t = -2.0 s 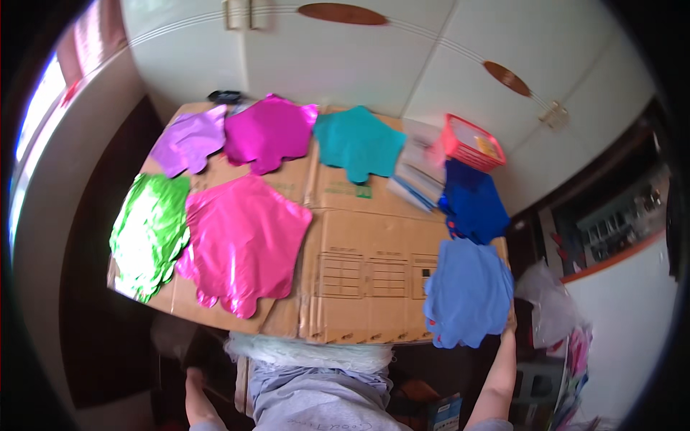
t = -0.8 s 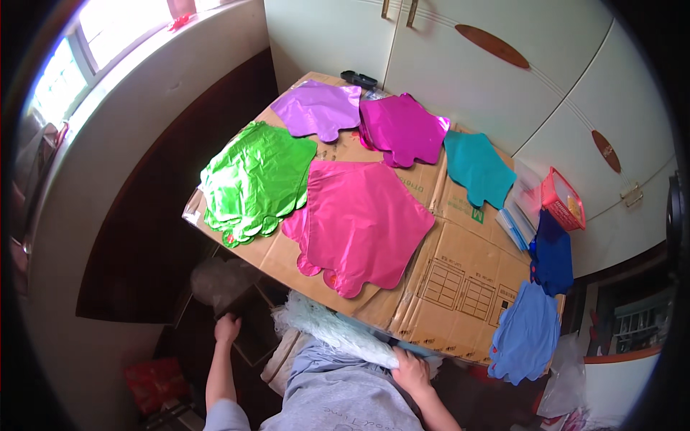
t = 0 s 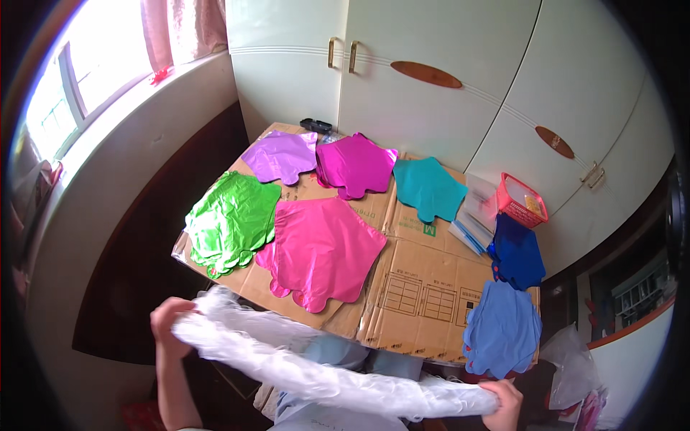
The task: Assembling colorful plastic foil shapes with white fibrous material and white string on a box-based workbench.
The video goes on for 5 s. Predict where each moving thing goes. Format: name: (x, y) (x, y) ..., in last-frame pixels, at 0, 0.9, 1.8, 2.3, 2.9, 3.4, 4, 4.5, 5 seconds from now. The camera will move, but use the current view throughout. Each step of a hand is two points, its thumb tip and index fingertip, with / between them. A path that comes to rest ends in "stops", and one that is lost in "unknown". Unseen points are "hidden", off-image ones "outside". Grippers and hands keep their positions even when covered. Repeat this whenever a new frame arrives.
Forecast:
long bundle of white string: (329, 385) (412, 196) (425, 200) (425, 200) (425, 200) (425, 200) (425, 200) (425, 200) (384, 232)
left hand: (195, 315)/(189, 306) (209, 130)/(209, 127) (405, 205)/(403, 203) (414, 213)/(413, 219) (414, 192)/(414, 194) (402, 197)/(399, 197) (370, 174)/(368, 176) (406, 206)/(406, 203) (331, 217)/(330, 203)
right hand: (485, 396)/(488, 384) (566, 246)/(569, 241) (402, 244)/(399, 240) (420, 222)/(423, 220) (392, 219)/(393, 183) (405, 204)/(394, 207) (448, 218)/(451, 215) (373, 216)/(368, 204) (423, 190)/(413, 196)

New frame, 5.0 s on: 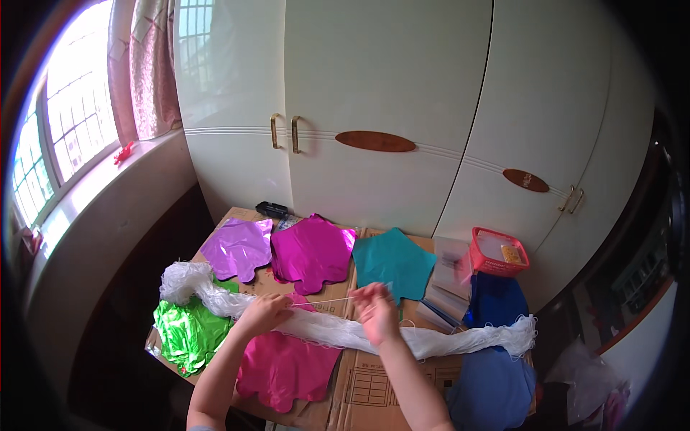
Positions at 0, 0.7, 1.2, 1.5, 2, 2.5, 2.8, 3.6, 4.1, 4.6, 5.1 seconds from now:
white string strand: (329, 301) (346, 302) (361, 302) (371, 302) (364, 285) (363, 305) (366, 308) (350, 276) (351, 304) (338, 288) (350, 272)
left hand: (293, 317)/(292, 302) (287, 313)/(289, 292) (371, 287)/(369, 283) (363, 292)/(365, 297) (360, 293)/(366, 290) (354, 300)/(360, 304) (363, 300)/(371, 301) (348, 282)/(350, 289) (347, 301)/(349, 300) (337, 287)/(341, 290) (341, 278)/(343, 278)
right hand: (383, 283)/(372, 292) (522, 292)/(511, 299) (365, 314)/(362, 317) (366, 317)/(364, 315) (372, 307)/(364, 309) (374, 303)/(371, 304) (374, 305)/(370, 304) (358, 307)/(358, 306) (359, 303)/(356, 303) (345, 308)/(342, 307) (343, 306)/(340, 303)

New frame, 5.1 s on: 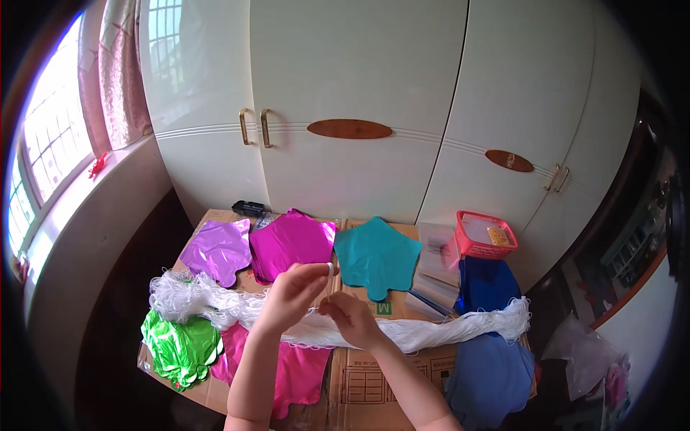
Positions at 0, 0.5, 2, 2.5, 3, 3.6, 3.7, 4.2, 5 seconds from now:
white string strand: (331, 269) (288, 299) (41, 257) (242, 296) (378, 292) (356, 269) (367, 295) (347, 273) (358, 300)
left hand: (322, 277)/(324, 277) (275, 292)/(278, 297) unknown
right hand: (327, 305)/(324, 303) (284, 316)/(288, 317) (502, 155)/(483, 155) (495, 299)/(484, 255) (397, 279)/(390, 290) (362, 292)/(361, 291) (367, 289)/(365, 288) (359, 296)/(356, 295) (363, 289)/(360, 288)

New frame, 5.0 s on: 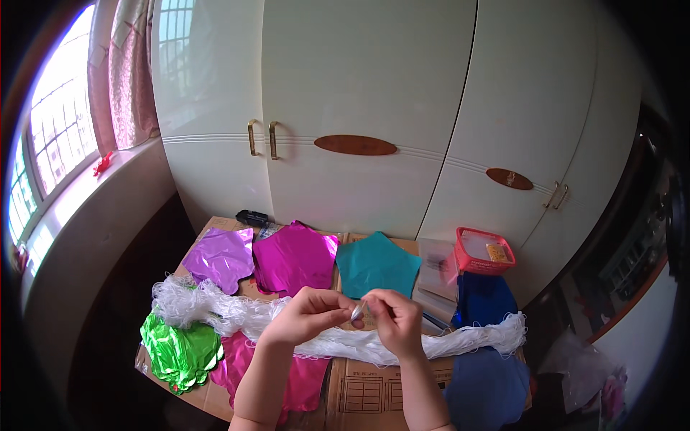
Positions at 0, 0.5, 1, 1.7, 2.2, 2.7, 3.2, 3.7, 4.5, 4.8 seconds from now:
white string strand: (357, 312) (353, 301) (352, 287) (363, 308) (363, 292) (355, 284) (361, 292) (358, 283) (356, 297) (352, 307)
left hand: (347, 306)/(353, 305) (344, 300)/(352, 300) (345, 292)/(353, 294) (351, 304)/(360, 303) (356, 298)/(361, 290) (349, 290)/(358, 284) (360, 298)/(363, 294) (353, 288)/(360, 281) (357, 309)/(356, 301) (351, 308)/(344, 295)
right hand: (362, 302)/(358, 301) (363, 305)/(359, 301) (359, 308)/(355, 307) (371, 296)/(367, 295) (364, 300)/(367, 298) (360, 293)/(357, 290) (375, 290)/(376, 287) (352, 300)/(355, 295) (359, 300)/(361, 292) (357, 305)/(355, 300)

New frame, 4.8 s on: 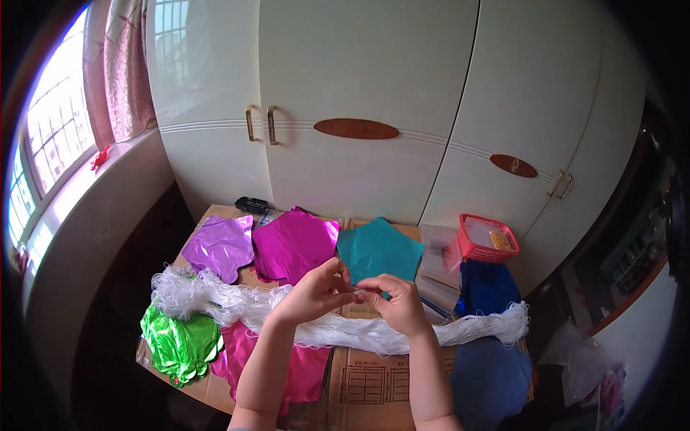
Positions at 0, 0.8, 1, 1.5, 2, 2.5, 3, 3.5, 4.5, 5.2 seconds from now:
white string strand: (358, 295) (332, 284) stops
white string strand: hidden hidden hidden hidden (365, 291) (398, 334) (415, 415) (406, 403) (394, 365) (375, 368)
left hand: (356, 296)/(349, 283) (291, 251)/(287, 249) (294, 252)/(290, 250) (304, 286)/(304, 268) (249, 301)/(247, 289) (342, 348)/(342, 311) (291, 373)/(288, 368) (276, 318)/(267, 311) (217, 302)/(207, 278) (263, 321)/(264, 313)
right hand: (363, 293)/(360, 287) (335, 287)/(337, 286) (334, 287)/(336, 285) (302, 311)/(303, 311) (403, 287)/(404, 288) (425, 331)/(426, 336) (480, 419)/(484, 421) (437, 408)/(439, 408) (421, 379)/(425, 376) (429, 341)/(424, 324)

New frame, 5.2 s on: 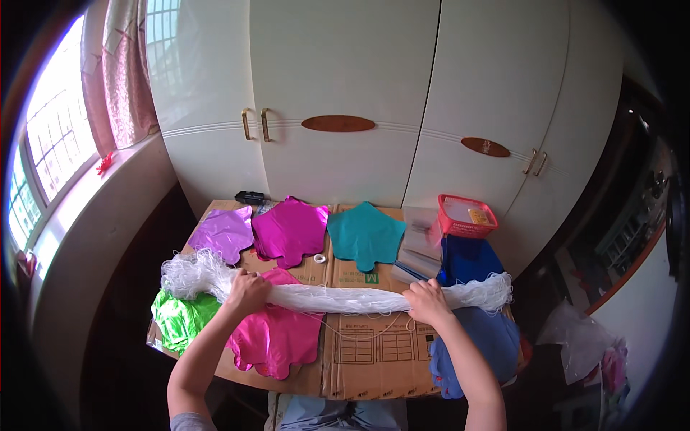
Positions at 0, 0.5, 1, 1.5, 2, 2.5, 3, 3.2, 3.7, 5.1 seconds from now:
long bundle of white string: (339, 301) (347, 316) outside (348, 418) (336, 422) (332, 406) stops
white string strand: (367, 336) hidden hidden hidden hidden hidden (236, 367) (204, 358) hidden (331, 429)
left hand: (263, 296)/(264, 288) (188, 285)/(187, 278) (156, 408)/(148, 407) (234, 401)/(238, 397) (265, 422)/(264, 411) (300, 425)/(305, 430) (195, 314)/(209, 311) (114, 271)/(121, 269) (294, 420)/(298, 413) (328, 430)/(332, 428)
right hand: (415, 309)/(408, 293) (513, 303)/(515, 299) (567, 374)/(571, 370) (468, 412)/(464, 406) outside (370, 423)/(368, 415) outside outside outside/(360, 419) outside

